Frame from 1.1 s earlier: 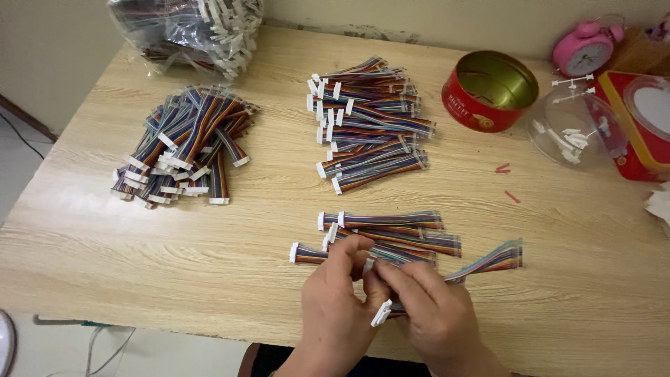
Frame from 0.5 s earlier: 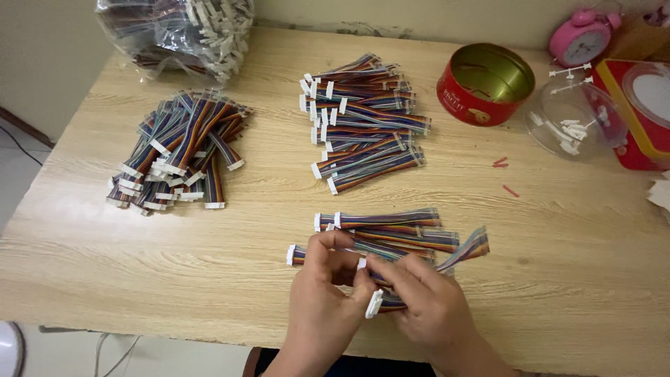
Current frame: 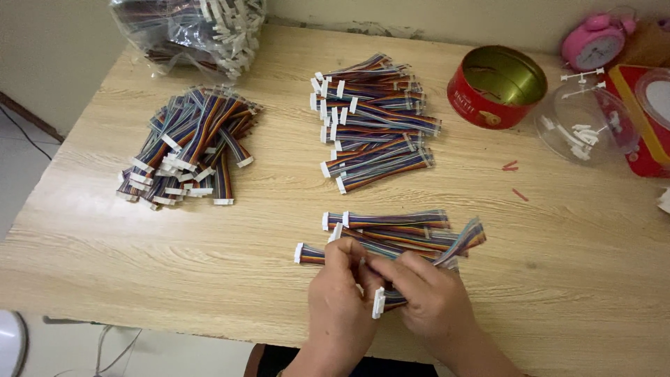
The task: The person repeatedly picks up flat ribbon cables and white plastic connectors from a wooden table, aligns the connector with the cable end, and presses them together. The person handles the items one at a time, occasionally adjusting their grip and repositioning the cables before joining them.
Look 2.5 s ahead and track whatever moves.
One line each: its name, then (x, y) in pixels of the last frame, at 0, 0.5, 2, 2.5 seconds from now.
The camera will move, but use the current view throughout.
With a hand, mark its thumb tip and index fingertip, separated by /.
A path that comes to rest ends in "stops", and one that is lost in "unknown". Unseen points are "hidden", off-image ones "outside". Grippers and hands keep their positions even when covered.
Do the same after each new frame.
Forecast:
rainbow ribbon cable with white connector: (438, 264) (434, 260) (421, 241) (390, 236)
rainbow ribbon cable with white connector: (381, 280) (380, 266) (458, 270) (501, 235)
left hand: (371, 266)/(358, 254) (374, 264)/(354, 240) (369, 264)/(375, 251) (325, 215)/(311, 196)
right hand: (389, 289)/(375, 259) (388, 291)/(376, 249) (387, 272)/(409, 275) (474, 241)/(488, 237)

